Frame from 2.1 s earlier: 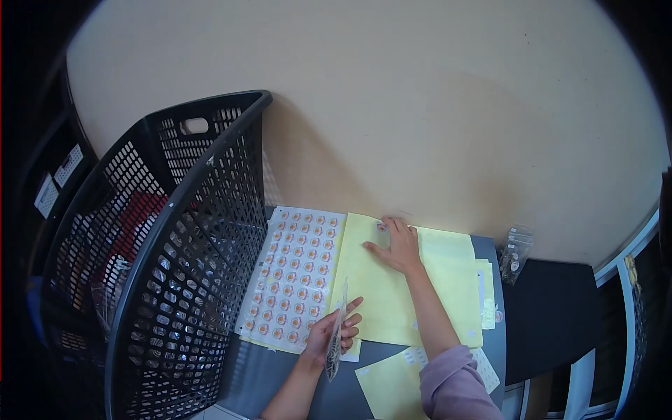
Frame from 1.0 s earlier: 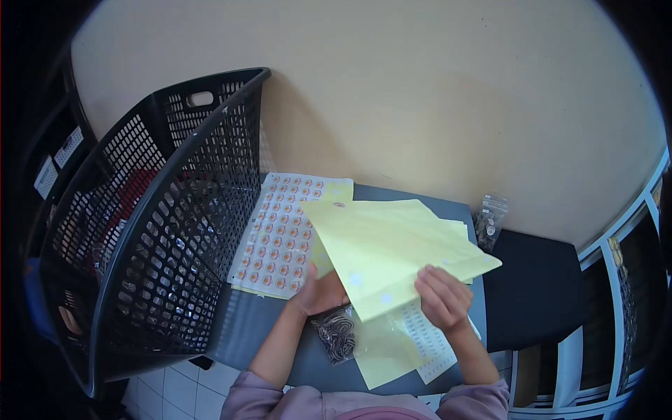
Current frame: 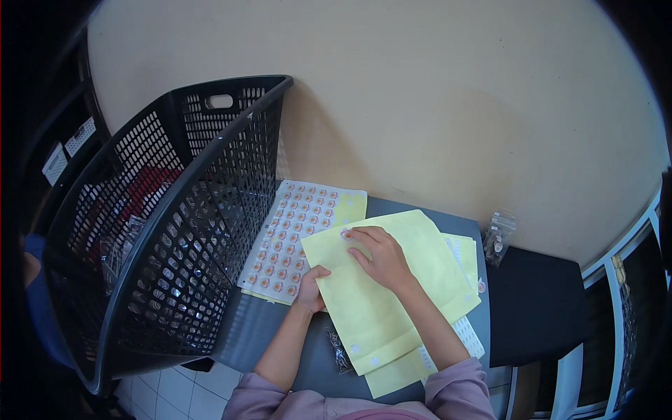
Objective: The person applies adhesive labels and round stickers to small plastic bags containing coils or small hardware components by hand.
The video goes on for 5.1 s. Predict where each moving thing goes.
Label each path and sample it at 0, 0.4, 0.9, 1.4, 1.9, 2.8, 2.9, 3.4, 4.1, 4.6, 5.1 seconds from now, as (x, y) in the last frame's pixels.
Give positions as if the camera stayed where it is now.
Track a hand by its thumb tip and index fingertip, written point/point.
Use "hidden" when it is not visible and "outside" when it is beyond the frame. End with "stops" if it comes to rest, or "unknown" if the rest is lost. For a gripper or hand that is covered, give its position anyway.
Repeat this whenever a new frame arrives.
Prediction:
clear zip bag of metal coils: (338, 354) (338, 354) (338, 354) (338, 354) (338, 354) (338, 354) (338, 354) (338, 354) (338, 354) (338, 354) (369, 342)
large yellow backing sheets: (386, 289) (386, 290) (385, 292) (386, 292) (385, 290) (385, 285) (384, 286) (379, 275) (368, 275) (413, 246) (417, 258)
round sticker: (345, 233) (347, 237) (346, 239) (349, 237) (348, 233) (372, 204) (385, 200) (480, 254) (460, 252) (474, 253) (474, 265)
right hand: (354, 251)/(353, 234) (353, 248)/(348, 238) (351, 244)/(349, 240) (352, 238)/(354, 238) (353, 231)/(356, 230) (376, 201)/(376, 203) (394, 197)/(393, 198) (486, 251)/(471, 264) (465, 248)/(448, 271) (480, 253)/(468, 265) (478, 265)/(477, 279)

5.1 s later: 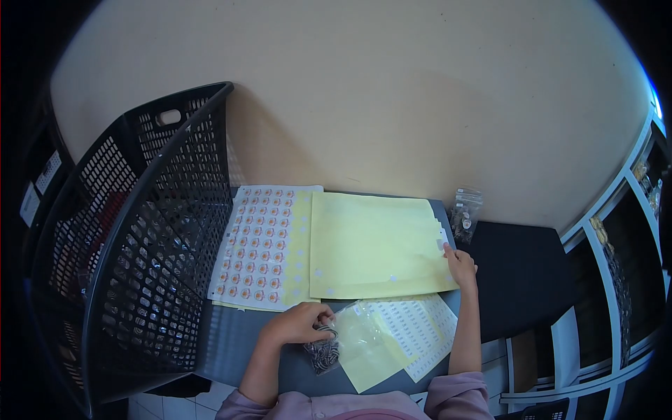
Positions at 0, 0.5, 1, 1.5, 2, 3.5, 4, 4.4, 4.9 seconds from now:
clear zip bag of metal coils: (340, 338) (344, 285) (355, 285) stops
round sticker: (442, 245) (448, 240) (364, 296) (363, 291) (362, 290) (355, 284) (355, 284) (358, 286) (352, 286)
left hand: (334, 339)/(329, 319) (324, 279)/(329, 283) (334, 284)/(350, 272) (335, 286)/(354, 276) (338, 288)/(357, 277) (345, 293)/(357, 282) (350, 298)/(353, 279) (353, 299)/(352, 272) (350, 297)/(342, 268)
right hand: (446, 244)/(447, 258) (450, 237)/(453, 238) (372, 305)/(369, 307) (368, 301)/(367, 296) (367, 299)/(365, 295) (356, 306)/(355, 291) (357, 304)/(366, 279) (356, 304)/(365, 275) (375, 295)/(398, 257)

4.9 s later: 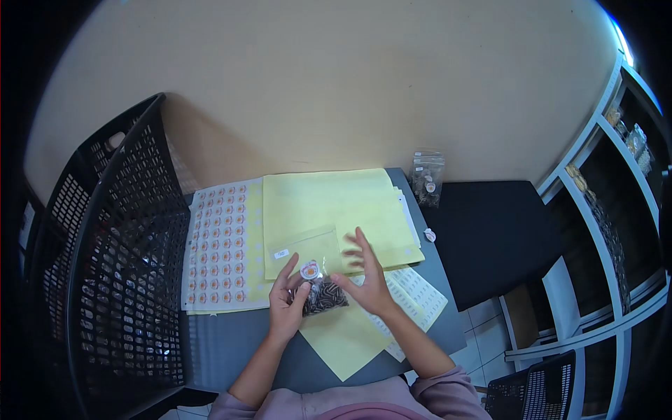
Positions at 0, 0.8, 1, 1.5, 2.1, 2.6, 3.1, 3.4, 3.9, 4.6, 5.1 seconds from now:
clear zip bag of metal coils: (311, 272) (460, 198) (440, 197) (430, 193) stops
round sticker: (309, 272) (460, 196) (441, 194) (430, 190) stops
clear zip bag of metal coils: hidden hidden hidden hidden hidden hidden hidden (84, 347) hidden (277, 301) (294, 291)
left hand: (307, 284)/(295, 256) (346, 315)/(342, 280) (343, 311)/(341, 280) (341, 309)/(340, 284) (331, 316)/(332, 306) (236, 403)/(221, 404) outside outside outside/(196, 415) (264, 289)/(235, 242) (295, 275)/(261, 237)
right hand: (331, 278)/(350, 234) (456, 215)/(459, 209) (440, 211)/(442, 204) (431, 207)/(440, 198) (439, 218)/(441, 212) (201, 180)/(189, 156) unknown

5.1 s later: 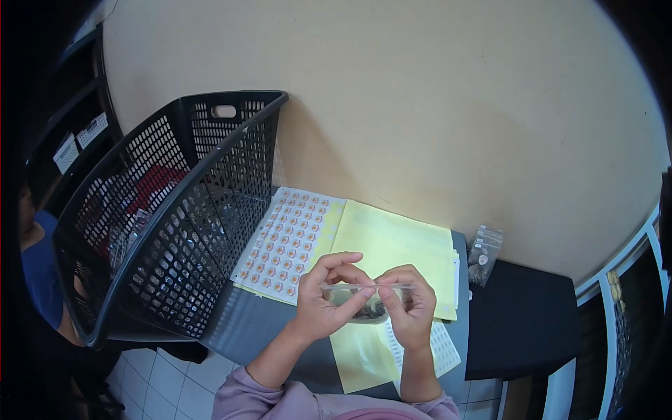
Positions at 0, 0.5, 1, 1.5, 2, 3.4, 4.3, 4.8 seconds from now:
clear zip bag of metal coils: (365, 302) (372, 298) (373, 288) (368, 285) (348, 302) (356, 293) (359, 287) (355, 281)
small white label: hidden hidden hidden hidden hidden (386, 294) (340, 286) (337, 282)
left hand: (370, 291)/(358, 255) (376, 281)/(360, 240) (364, 267)/(349, 224) (342, 270)/(345, 228) (346, 294)/(356, 279) (349, 294)/(345, 267) (346, 305)/(342, 278) (344, 299)/(336, 269)
right hand: (377, 289)/(382, 283) (383, 281)/(386, 278) (396, 271)/(393, 269) (398, 271)/(391, 268) (397, 299)/(405, 282) (383, 292)/(388, 290) (334, 286)/(337, 288) (325, 294)/(330, 281)

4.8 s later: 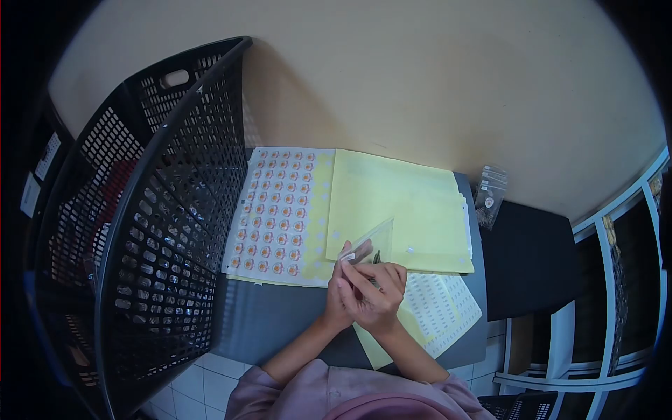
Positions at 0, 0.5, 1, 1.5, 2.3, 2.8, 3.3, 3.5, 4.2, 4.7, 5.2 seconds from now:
large yellow backing sheets: (399, 209) (399, 209) (399, 209) (399, 209) (399, 209) (399, 209) (399, 209) (399, 209) (399, 209) (399, 209) (422, 214)
clear zip bag of metal coils: (369, 250) (373, 248) (320, 242) (250, 237) (304, 323) (316, 329) stops
small white label: (350, 257) (346, 256) (277, 238) (218, 221) (305, 294) (325, 291) (325, 291) (325, 291) hidden hidden hidden
large sheet of round stickers: (281, 215) (281, 215) (281, 215) (281, 215) (268, 203) (284, 191) (288, 193) (291, 196) (329, 227) stops
small sheet of round stickers: hidden hidden hidden hidden hidden (261, 217) (261, 216) (284, 228) (312, 307) (388, 274) (339, 227)
left hand: (364, 278)/(347, 242) (368, 280)/(348, 240) (311, 244)/(287, 219) (233, 245)/(234, 223) (300, 314)/(302, 307) (298, 245)/(286, 211) (292, 230)/(291, 223) (275, 261)/(274, 256) (225, 238)/(223, 234) (351, 312)/(342, 323) (297, 251)/(295, 246)
right hand: (342, 279)/(347, 264) (347, 276)/(357, 256) (385, 269)/(387, 247) (370, 275)/(355, 256) (340, 211)/(340, 206) (372, 192)/(373, 192) (376, 194)/(376, 195) (376, 197)/(377, 197) (361, 325)/(345, 297) (438, 244)/(420, 226) (434, 272)/(427, 262)

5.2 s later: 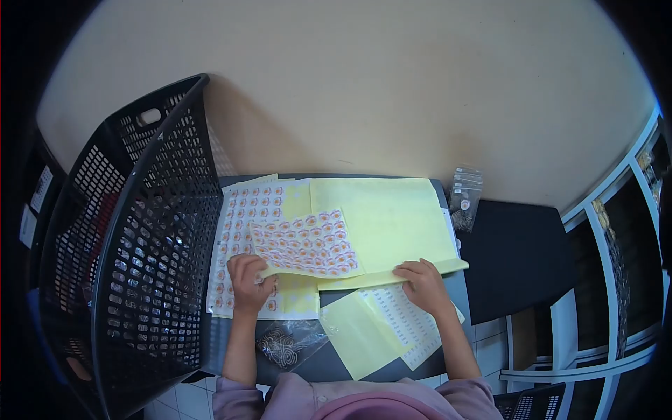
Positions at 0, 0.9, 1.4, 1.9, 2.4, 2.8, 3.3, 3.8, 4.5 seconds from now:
large yellow backing sheets: (380, 228) (514, 188) (408, 226) (389, 233) (464, 213) (370, 189) (375, 209) stops
small sheet of round stickers: (304, 247) (293, 235) (262, 226) (311, 245) (267, 254) (260, 294) (288, 269) (365, 254) (357, 235)
left hand: (267, 272)/(263, 268) (246, 266)/(242, 265) (184, 248)/(181, 256) (236, 241)/(229, 248) (191, 246)/(185, 252) (177, 275)/(173, 278) (217, 215)/(208, 218) (310, 280)/(311, 280) (309, 240)/(306, 227)
right hand: (406, 282)/(398, 273) (556, 242)/(558, 235) (431, 270)/(437, 266) (405, 275)/(412, 262) (492, 210)/(484, 184) (413, 274)/(401, 262) (391, 279)/(383, 259) (415, 241)/(411, 229) (405, 230)/(405, 221)

